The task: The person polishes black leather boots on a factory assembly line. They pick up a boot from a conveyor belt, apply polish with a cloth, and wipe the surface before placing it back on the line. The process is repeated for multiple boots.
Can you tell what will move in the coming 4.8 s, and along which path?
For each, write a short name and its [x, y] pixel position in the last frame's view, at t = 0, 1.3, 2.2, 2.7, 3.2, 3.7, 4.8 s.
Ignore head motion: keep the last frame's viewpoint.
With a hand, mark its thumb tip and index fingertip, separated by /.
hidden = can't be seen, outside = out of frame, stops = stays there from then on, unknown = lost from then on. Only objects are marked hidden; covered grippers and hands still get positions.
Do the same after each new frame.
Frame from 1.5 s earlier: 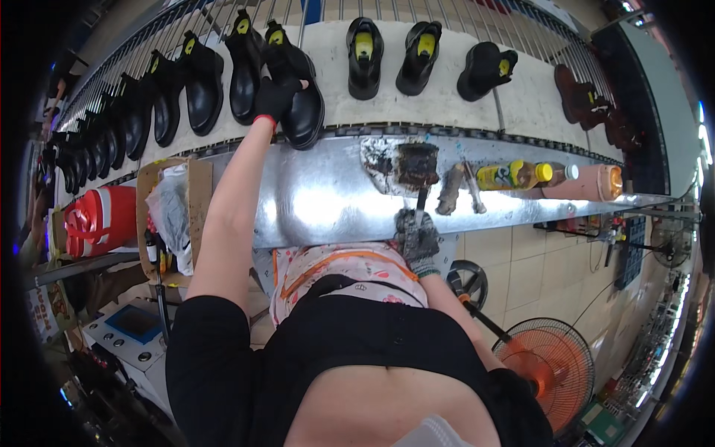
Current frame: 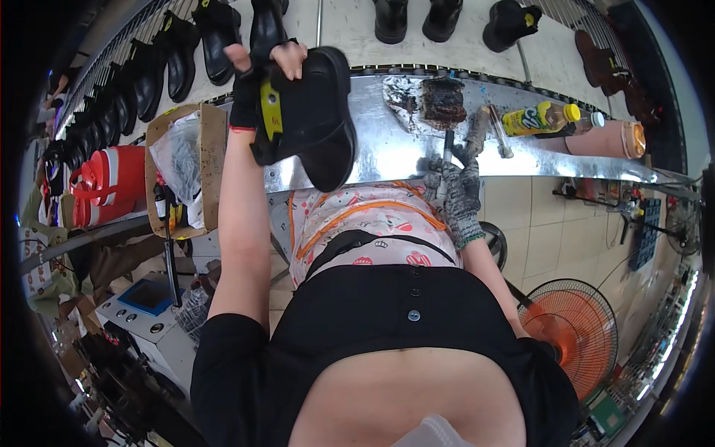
black leather ankle boot: [307, 117] [325, 121] [282, 106] [287, 105] [301, 103] [306, 112] [336, 134]
pen-shaped polish brush: [448, 154] [427, 127] [374, 142] [382, 146] [397, 143] [414, 125] [388, 146]
left hand: [218, 56]/[283, 79] [218, 133]/[306, 138] [179, 80]/[230, 81] [188, 73]/[229, 60] [227, 64]/[228, 64] [252, 95]/[226, 95] [322, 177]/[290, 143]
right hand: [445, 162]/[455, 146] [432, 195]/[429, 140] [395, 138]/[371, 141] [392, 139]/[377, 142] [443, 118]/[398, 131] [422, 126]/[428, 109] [393, 150]/[383, 141]

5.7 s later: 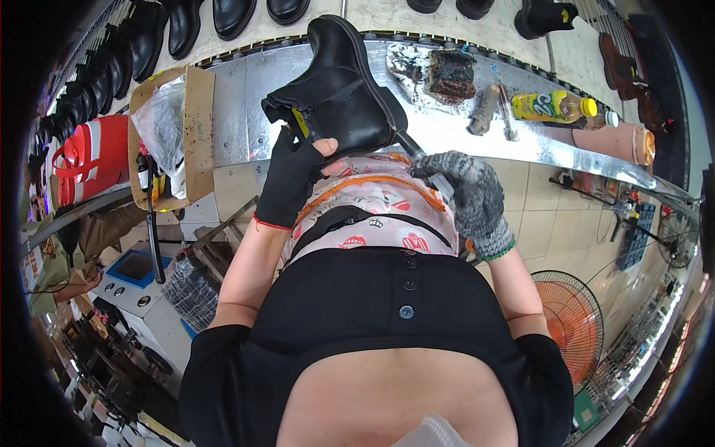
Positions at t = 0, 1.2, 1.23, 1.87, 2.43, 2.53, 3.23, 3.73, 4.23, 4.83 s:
black leather ankle boot: [341, 98] outside outside outside stops
black leather ankle boot: [288, 10] [288, 10] [288, 10] [288, 10] [288, 10] [288, 10] outside outside [304, 56] [324, 88]
pen-shaped polish brush: [427, 165] [448, 128] [449, 126] [451, 130] [451, 129] [450, 129] [453, 131] [450, 130] [449, 126] [442, 131]
left hand: [329, 142]/[320, 118] outside outside [404, 29]/[389, 13] [424, 46]/[412, 29] [422, 76]/[418, 43] outside outside [303, 119]/[266, 85] [259, 34]/[281, 21]
right hand: [434, 180]/[425, 170] [446, 137]/[449, 122] [446, 137]/[449, 123] [444, 139]/[447, 127] [444, 138]/[447, 126] [444, 138]/[448, 126] [447, 141]/[448, 133] [445, 137]/[447, 130] [441, 135]/[446, 121] [440, 143]/[450, 123]

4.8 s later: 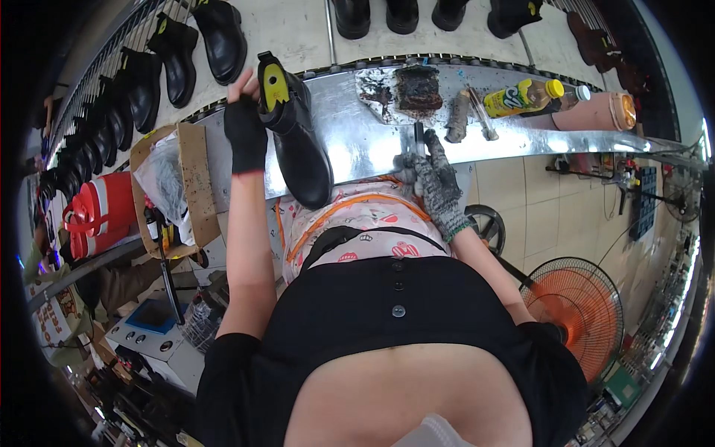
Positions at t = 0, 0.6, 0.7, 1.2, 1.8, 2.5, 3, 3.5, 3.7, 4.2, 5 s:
black leather ankle boot: [294, 132] [254, 138] [252, 138] [257, 138] [246, 127] [241, 125] [247, 126] [263, 115] [270, 114] [275, 132] [310, 156]
pen-shaped polish brush: [420, 145] [423, 110] [411, 106] [365, 97] [340, 104] [331, 144] [363, 157] [376, 141] [383, 138] [387, 128] [389, 159]
left hand: [235, 86]/[253, 70] [196, 74]/[243, 117] [198, 75]/[246, 120] [200, 77]/[253, 128] [184, 77]/[229, 114] [161, 97]/[199, 110] [164, 97]/[198, 98] [205, 71]/[215, 69] [208, 76]/[202, 76] [226, 117]/[194, 125] [318, 189]/[313, 165]
right hand: [420, 158]/[427, 137] [434, 150]/[430, 130] [427, 145]/[419, 124] [377, 158]/[368, 117] [355, 161]/[340, 125] [341, 149]/[326, 145] [368, 153]/[355, 158] [418, 113]/[378, 135] [425, 111]/[382, 129] [401, 117]/[381, 121] [392, 165]/[382, 155]

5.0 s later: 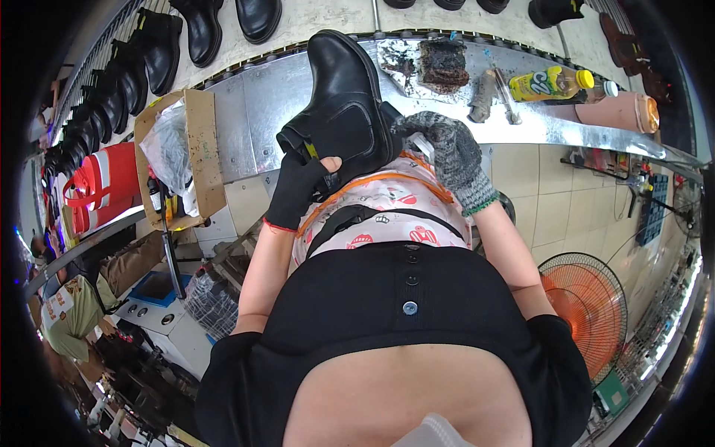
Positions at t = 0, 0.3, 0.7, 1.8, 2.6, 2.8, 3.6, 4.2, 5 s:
black leather ankle boot: [341, 112] [346, 110] [350, 104] [347, 115] [346, 114] [346, 111] [318, 106] [264, 105] [297, 99]
pen-shaped polish brush: [411, 133] [431, 159] [490, 108] [463, 109] [421, 143] [427, 147] [462, 113] [416, 118] [412, 135]
left hand: [334, 159]/[330, 135] [341, 151]/[339, 128] [330, 137]/[335, 121] [346, 156]/[341, 134] [338, 149]/[337, 127] [335, 142]/[336, 123] [293, 132]/[307, 118] [192, 126]/[178, 120] [182, 178]/[173, 182]
right hand: [415, 139]/[404, 128] [437, 164]/[425, 154] [475, 133]/[491, 96] [458, 138]/[455, 126] [433, 172]/[424, 153] [437, 180]/[427, 158] [457, 137]/[472, 110] [430, 140]/[427, 116] [291, 80]/[309, 48]

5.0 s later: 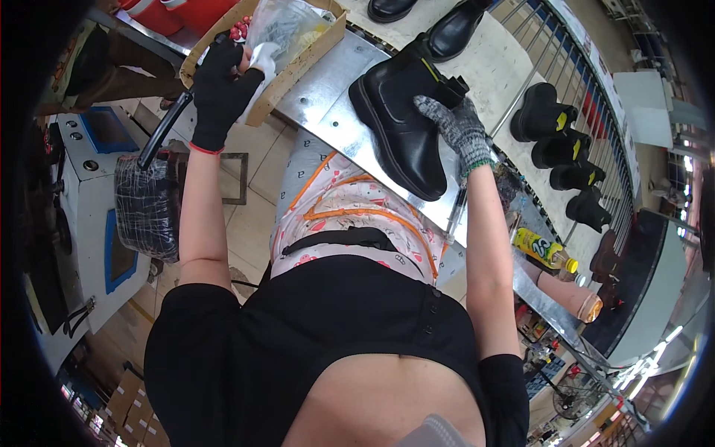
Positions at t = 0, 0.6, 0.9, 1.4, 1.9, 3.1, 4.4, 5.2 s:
black leather ankle boot: [404, 117] [405, 120] [403, 118] [404, 118] [405, 118] [400, 115] [521, 79] [523, 84]
pen-shaped polish brush: [456, 215] [456, 215] [456, 215] [456, 215] [456, 215] [456, 215] [456, 215] [467, 225]
small white glue bottle: [257, 60] [351, 81] [326, 64] [356, 86] [365, 100] [229, 81] stops
left hand: [259, 68]/[248, 63] [350, 90]/[342, 85] [338, 75]/[324, 68] [347, 93]/[352, 86] [351, 106]/[362, 99] [372, 150]/[367, 139] [357, 110]/[357, 90] [434, 174]/[460, 157]
right hand: [416, 102]/[438, 90] [416, 104]/[437, 95] [413, 104]/[435, 95] [412, 104]/[432, 93] [415, 102]/[433, 93] [417, 99]/[433, 97] [536, 96]/[535, 75] [459, 230]/[474, 224]

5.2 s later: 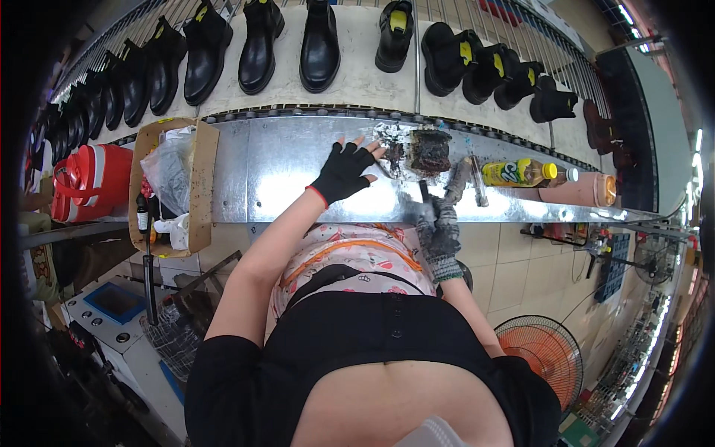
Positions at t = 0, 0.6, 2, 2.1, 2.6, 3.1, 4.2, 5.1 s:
black leather ankle boot: [320, 47] [320, 47] [320, 47] [322, 44] [323, 47] [318, 51] [300, 160] [282, 150]
left hand: [372, 178]/[382, 149] [386, 105]/[386, 95] [340, 110]/[325, 81] [338, 64]/[305, 40] [341, 54]/[310, 38] [342, 52]/[311, 43] [290, 112]/[280, 89] [199, 112]/[264, 123]
right hand: [422, 212]/[434, 197] [410, 201]/[418, 191] [407, 199]/[416, 190] [407, 199]/[417, 190] [405, 199]/[415, 187] [404, 199]/[412, 190] [413, 194]/[420, 192] [421, 211]/[436, 195]

